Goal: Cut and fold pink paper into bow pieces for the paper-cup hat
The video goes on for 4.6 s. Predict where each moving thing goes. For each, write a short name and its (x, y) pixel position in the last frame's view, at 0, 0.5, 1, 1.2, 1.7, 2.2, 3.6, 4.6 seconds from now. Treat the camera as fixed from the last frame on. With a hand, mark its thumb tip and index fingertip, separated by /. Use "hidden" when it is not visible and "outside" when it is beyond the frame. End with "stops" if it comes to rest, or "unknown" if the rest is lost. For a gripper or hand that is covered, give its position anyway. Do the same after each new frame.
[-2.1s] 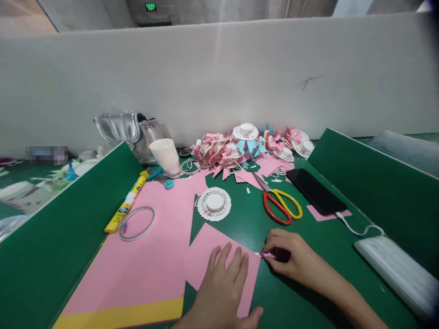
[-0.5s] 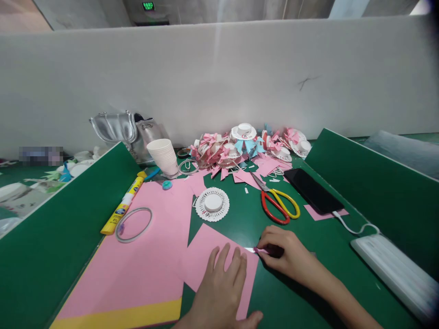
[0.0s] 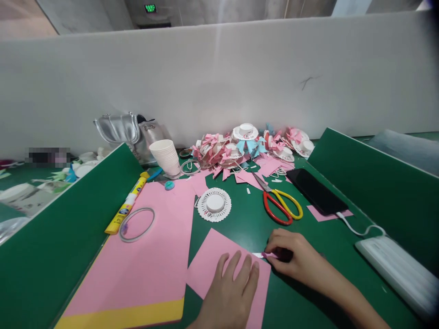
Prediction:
pink paper square: (226, 268) (227, 268) (228, 268) (228, 268) (234, 271) (234, 271) (233, 272) (232, 275)
slim pink craft knife: (281, 256) (279, 253) (277, 251) (277, 251) (281, 253) (279, 252) (276, 249) (263, 243)
left hand: (251, 293)/(259, 267) (251, 292)/(261, 268) (267, 322)/(256, 263) (260, 312)/(250, 260) (265, 325)/(256, 263) (260, 316)/(258, 262) (254, 324)/(255, 260) (253, 327)/(256, 261)
right hand: (270, 256)/(268, 262) (264, 252)/(263, 259) (262, 251)/(260, 257) (262, 250)/(260, 256) (268, 253)/(266, 259) (265, 250)/(263, 257) (262, 247)/(258, 252) (249, 240)/(247, 245)

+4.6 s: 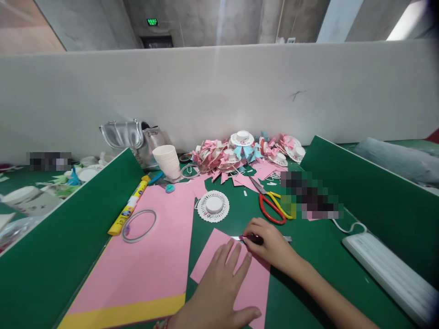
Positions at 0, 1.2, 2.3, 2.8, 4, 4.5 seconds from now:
slim pink craft knife: (259, 239) (246, 233) (237, 228) (237, 227) (240, 222) (245, 221)
right hand: (246, 237)/(244, 241) (235, 231)/(233, 236) (226, 229)/(225, 232) (226, 229)/(225, 233) (241, 228)/(236, 228) (249, 245)/(246, 241)

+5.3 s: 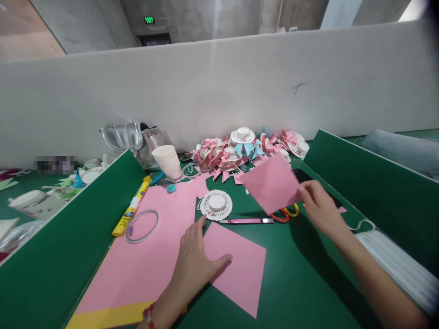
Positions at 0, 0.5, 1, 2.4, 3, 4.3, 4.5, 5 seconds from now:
pink paper square: (272, 184) (266, 184) (226, 216) (234, 212) (225, 215) (242, 245) (241, 245) (239, 247)
pink paper square: (233, 265) (230, 259) (225, 256) (178, 215) stops
left hand: (224, 252)/(206, 217) (227, 257)/(209, 223) (222, 251)/(208, 227) (237, 233)/(230, 204) unknown
right hand: (298, 191)/(296, 194) (285, 199)/(281, 199) (260, 214)/(257, 216) (240, 244)/(234, 244) (246, 236)/(237, 236) (243, 229)/(249, 227) (244, 231)/(244, 224) (242, 232)/(242, 233)

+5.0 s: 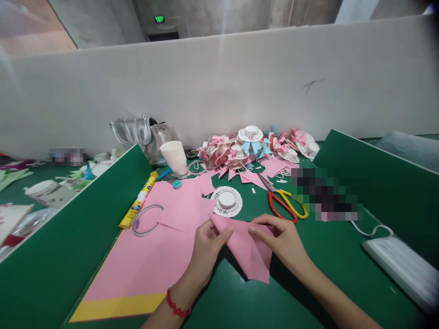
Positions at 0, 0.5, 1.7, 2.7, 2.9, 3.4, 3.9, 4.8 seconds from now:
pink paper square: (247, 245) (250, 247) (252, 248) (257, 242) (257, 241) (259, 244) (257, 245) (258, 254)
left hand: (234, 226)/(233, 226) (235, 228)/(234, 227) (236, 228)/(235, 230) (222, 224)/(221, 226) (220, 222)/(217, 225) (231, 228)/(234, 231) (231, 229)/(232, 232) (242, 237)/(224, 257)
right hand: (250, 229)/(250, 231) (253, 229)/(252, 231) (254, 230)/(253, 232) (261, 226)/(261, 231) (262, 226)/(262, 231) (262, 228)/(260, 232) (261, 229)/(259, 234) (260, 235)/(258, 238)

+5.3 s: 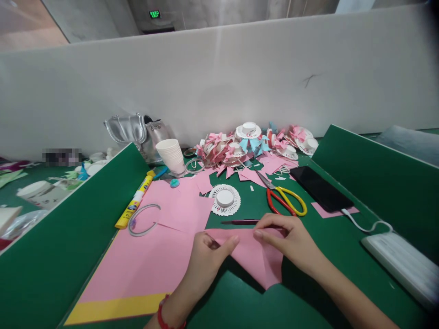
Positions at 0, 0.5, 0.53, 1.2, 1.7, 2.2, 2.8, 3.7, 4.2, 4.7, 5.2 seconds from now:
pink paper square: (254, 254) (255, 250) (255, 250) (251, 249) (253, 248) (254, 249) (254, 250) (231, 273) (233, 264) (234, 255) (235, 239)
left hand: (239, 236)/(216, 258) (221, 223)/(218, 225) (221, 223)/(217, 225) (201, 211)/(206, 218) (224, 226)/(224, 238) (232, 229)/(234, 239) (231, 228)/(225, 245) (223, 220)/(217, 238) (229, 221)/(228, 229) (226, 222)/(226, 227) (224, 220)/(224, 224)
right hand: (256, 233)/(255, 238) (257, 233)/(256, 238) (256, 233)/(255, 238) (254, 232)/(254, 237) (257, 231)/(258, 236) (257, 232)/(258, 237) (256, 232)/(258, 237) (244, 256)/(248, 268) (244, 248)/(252, 260) (247, 239)/(253, 250) (251, 232)/(256, 242)

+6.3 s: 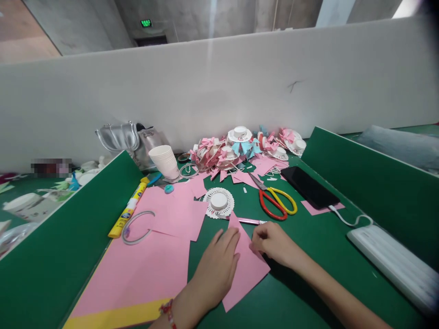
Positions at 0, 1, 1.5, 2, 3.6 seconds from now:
left hand: (238, 254)/(247, 235) (237, 243)/(239, 232) (234, 246)/(240, 231) (241, 251)/(238, 235) unknown
right hand: (258, 244)/(256, 252) (327, 189)/(318, 183) (295, 186)/(308, 170) (302, 183)/(307, 173) (339, 202)/(330, 200)

